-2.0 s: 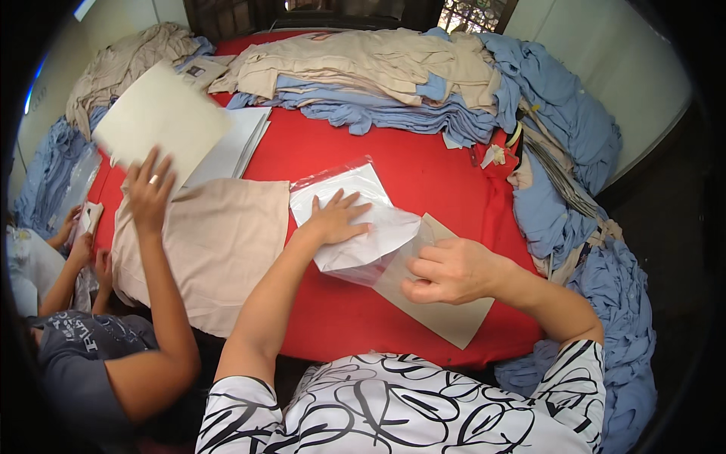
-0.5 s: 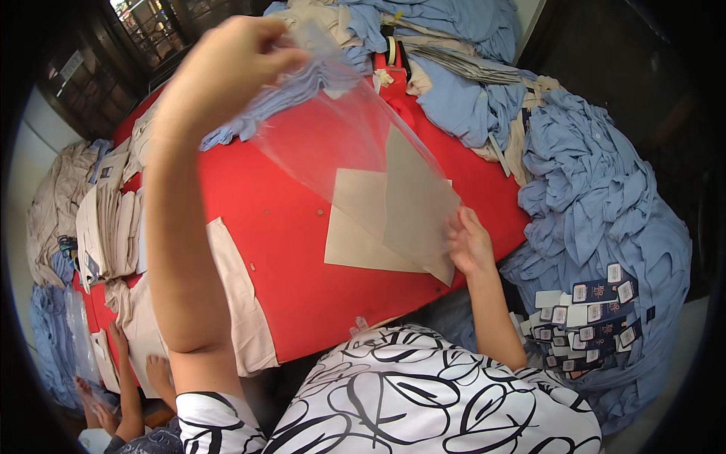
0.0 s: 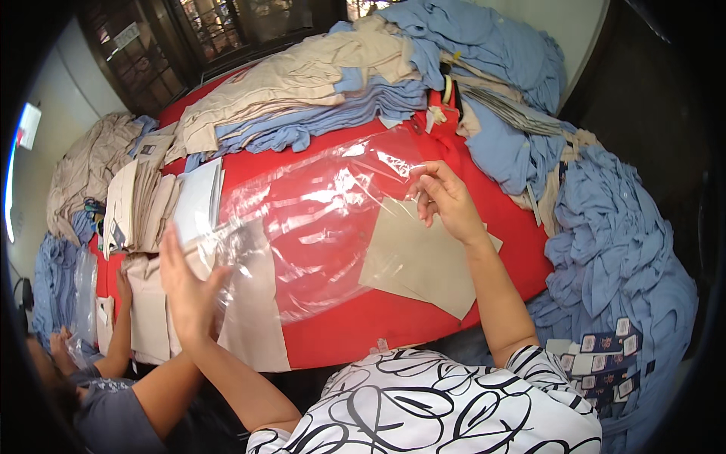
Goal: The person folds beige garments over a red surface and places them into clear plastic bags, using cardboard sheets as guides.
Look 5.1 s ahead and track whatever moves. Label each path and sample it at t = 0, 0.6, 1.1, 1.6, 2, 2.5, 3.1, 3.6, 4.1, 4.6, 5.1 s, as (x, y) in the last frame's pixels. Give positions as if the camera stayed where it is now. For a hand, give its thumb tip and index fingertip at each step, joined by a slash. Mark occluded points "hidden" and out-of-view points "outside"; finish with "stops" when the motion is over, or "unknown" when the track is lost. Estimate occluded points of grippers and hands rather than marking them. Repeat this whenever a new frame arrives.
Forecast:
clear plastic bag: (323, 221) (371, 257) (395, 246) (339, 245) (318, 277) (319, 202) (388, 246) (380, 269) (358, 260) (360, 245) (357, 242)
white and tan cardboard sheet: (422, 255) (422, 255) (422, 255) (436, 251) (460, 243) (521, 360) (517, 435) hidden hidden hidden hidden
tan cardboard sheet: (408, 252) (408, 252) (408, 252) (408, 252) (413, 224) (513, 357) (513, 434) hidden hidden hidden hidden
left hand: (217, 264)/(177, 219) (377, 198)/(401, 177) (400, 168)/(404, 167) (305, 204)/(302, 207) (181, 257)/(182, 255) (190, 190)/(209, 187) (315, 178)/(321, 177) (325, 204)/(326, 199) (296, 207)/(296, 202) (230, 187)/(224, 186) (138, 217)/(118, 218)
right hand: (424, 179)/(412, 175) (421, 212)/(399, 206) (454, 195)/(437, 180) (457, 229)/(457, 203) (479, 236)/(483, 222) (546, 383)/(553, 364) outside/(521, 450) (466, 250)/(462, 244) (378, 173)/(379, 167) (378, 169)/(378, 165) (387, 176)/(386, 172)

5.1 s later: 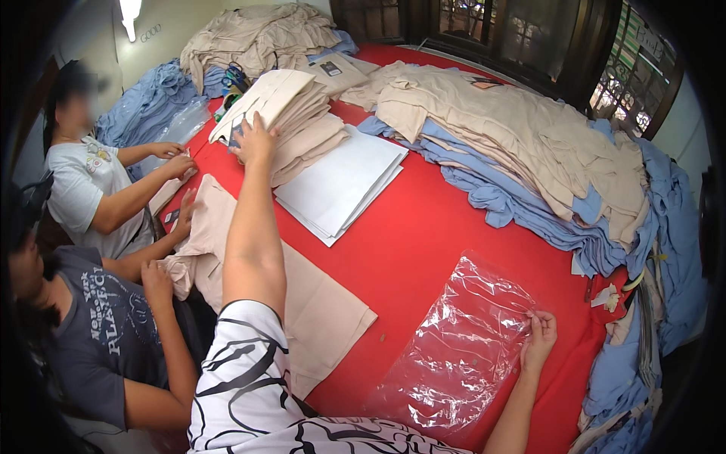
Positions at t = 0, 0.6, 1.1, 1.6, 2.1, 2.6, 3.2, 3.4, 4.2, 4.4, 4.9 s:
clear plastic bag: (459, 346) (464, 347) (460, 353) (460, 395) outside (448, 417) (444, 422) (453, 417) (465, 394) (467, 389) (465, 366)
folded beige shirt with navy tag: (263, 102) (270, 100) (282, 104) (422, 245) (475, 304) (471, 303) (471, 303) (471, 303) (471, 303) (469, 303) (462, 310)
left hand: (279, 130)/(256, 113) (268, 124)/(259, 117) (256, 139)/(261, 115) (375, 252)/(400, 240) (427, 287)/(464, 278) (431, 402)/(444, 361) (422, 404)/(421, 397) (434, 400)/(423, 396) (432, 337)/(428, 334) (435, 336)/(425, 310) (420, 321)/(416, 295)
right hand: (536, 318)/(538, 314) (536, 320)/(539, 316) (536, 328)/(540, 324) (540, 412)/(532, 413) outside (511, 351)/(507, 349) (513, 366)/(509, 363) (519, 352)/(515, 348) (531, 318)/(534, 312) (532, 318)/(533, 314) (506, 292)/(508, 288)

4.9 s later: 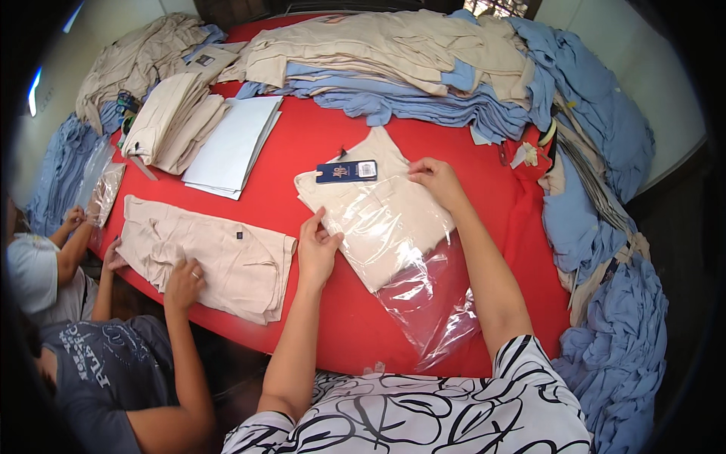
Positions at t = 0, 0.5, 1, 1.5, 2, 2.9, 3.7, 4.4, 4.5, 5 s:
clear plastic bag: (406, 261) (387, 291) (387, 293) (391, 295) (385, 292) (386, 283) (383, 288) (386, 293) stops
folded beige shirt with navy tag: (377, 210) (375, 246) stops
left hand: (340, 233)/(328, 213) (319, 223)/(317, 220) (347, 239)/(347, 229) (353, 233)/(349, 228) (348, 220)/(344, 220) (332, 203)/(330, 203) (352, 229)/(341, 216) (356, 222)/(348, 218) (356, 221)/(349, 218) (356, 233)/(350, 224)
right hand: (411, 178)/(413, 175) (410, 199)/(412, 198) (365, 201)/(369, 186) (380, 208)/(377, 201) (380, 218)/(383, 219) (390, 204)/(378, 186) (376, 193)/(374, 188) (387, 205)/(384, 202) (389, 208)/(387, 206) (389, 217)/(387, 215)

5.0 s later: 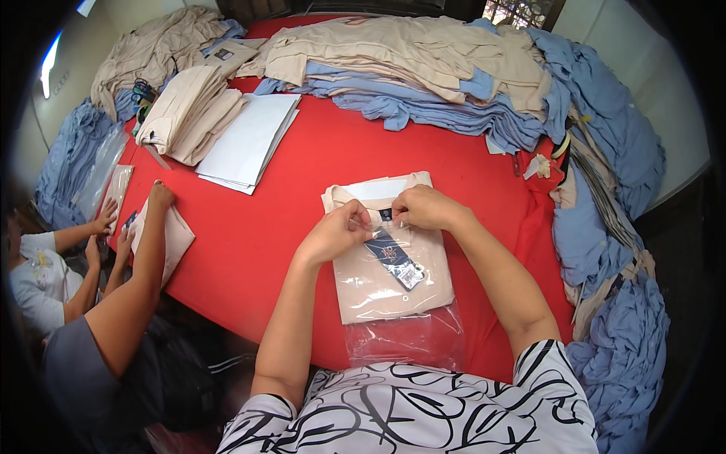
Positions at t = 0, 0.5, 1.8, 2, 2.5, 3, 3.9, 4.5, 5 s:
clear plastic bag: (397, 297) (396, 299) (396, 298) (396, 298) (396, 298) (395, 291) (396, 270) (391, 261) (397, 249)
left hand: (370, 235)/(364, 225) (366, 234)/(364, 227) (362, 227)/(358, 224) (363, 225)/(360, 224) (363, 226)/(362, 223) (357, 212)/(355, 211) (350, 191)/(346, 190) (335, 188)/(340, 192) (419, 129)/(402, 129)
right hand: (402, 221)/(401, 219) (387, 229)/(383, 223) (388, 200)/(382, 206) (397, 208)/(385, 209) (397, 217)/(390, 220) (396, 227)/(381, 213) (420, 176)/(421, 175) (426, 179)/(423, 177) (477, 211)/(467, 213)

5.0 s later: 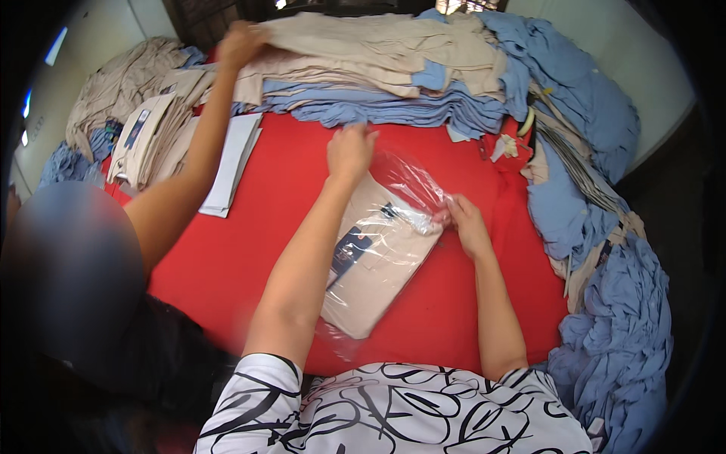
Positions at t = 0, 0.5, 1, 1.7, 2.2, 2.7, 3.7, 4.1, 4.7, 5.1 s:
clear plastic bag: (374, 250) (375, 280) (379, 282) (375, 282) (363, 276) (366, 275) (390, 235) (392, 236) (397, 238) (395, 241)
folded beige shirt with navy tag: (372, 252) (377, 280) (374, 282) (370, 280) (359, 274) (354, 268) (386, 219) (390, 218) (394, 229) (389, 232)
left hand: (379, 130)/(364, 132) (403, 257)/(403, 247) (390, 277)/(397, 259) (388, 275)/(396, 259) (467, 328)/(453, 307) (433, 344)/(437, 312) (352, 301)/(361, 273) (370, 306)/(389, 284) (416, 290)/(418, 282) (357, 191)/(361, 173)
right hand: (449, 202)/(439, 206) (447, 309)/(439, 307) (438, 335)/(439, 341) (418, 321)/(430, 321) (427, 305)/(427, 292) (408, 309)/(402, 296) (391, 295)/(386, 268) (411, 290)/(423, 257) (371, 229)/(374, 199) (362, 234)/(365, 191)

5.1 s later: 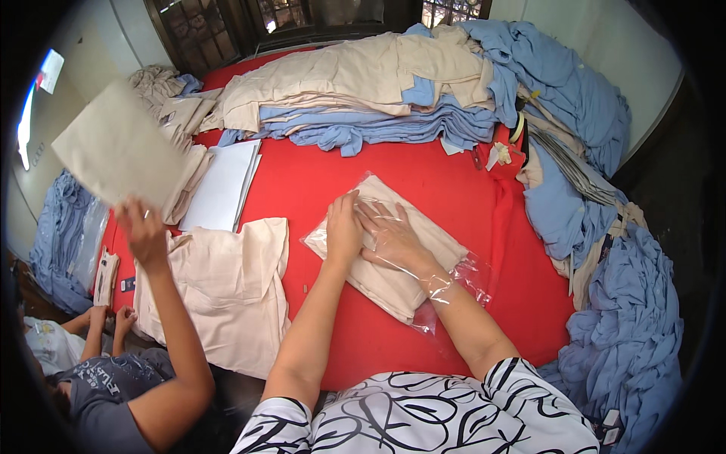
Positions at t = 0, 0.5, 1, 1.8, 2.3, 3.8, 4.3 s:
clear plastic bag: (395, 255) (391, 262) (389, 260) (378, 255) (388, 257) stops
folded beige shirt with navy tag: (388, 247) (385, 251) (381, 245) (373, 239) (384, 238) (383, 248) (388, 254)
left hand: (354, 210)/(355, 193) (364, 212)/(365, 196) (394, 257)/(401, 239) (361, 322)/(363, 309) (352, 322)/(360, 307) (357, 315)/(364, 310) (355, 309)/(350, 308)
right hand: (362, 251)/(361, 210) (369, 260)/(378, 225) (402, 312)/(410, 281) (333, 217)/(339, 186) (391, 251)/(402, 219) (438, 311)/(435, 302) (446, 286)/(445, 286)

